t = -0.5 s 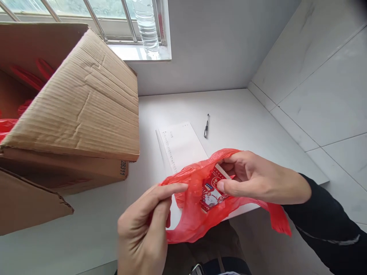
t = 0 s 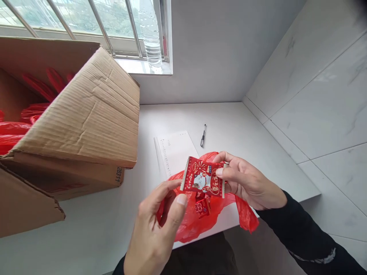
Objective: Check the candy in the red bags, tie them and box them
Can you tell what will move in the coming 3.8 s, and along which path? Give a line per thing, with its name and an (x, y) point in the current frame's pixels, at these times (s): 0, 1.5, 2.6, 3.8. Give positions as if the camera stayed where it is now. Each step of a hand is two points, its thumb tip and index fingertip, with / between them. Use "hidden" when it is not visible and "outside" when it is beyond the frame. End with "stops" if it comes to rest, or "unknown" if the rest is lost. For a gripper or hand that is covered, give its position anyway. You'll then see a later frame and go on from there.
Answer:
red plastic bag: (198, 210) (187, 217) (187, 217) (183, 208)
red candy packet with white cartoon: (203, 177) (191, 192) (189, 189) (223, 179)
left hand: (183, 191)/(186, 190) (184, 183)/(182, 197) (176, 179)/(180, 196) (170, 188)/(180, 191)
right hand: (216, 172)/(216, 168) (197, 183)/(190, 188) (197, 178)/(187, 179) (223, 176)/(212, 178)

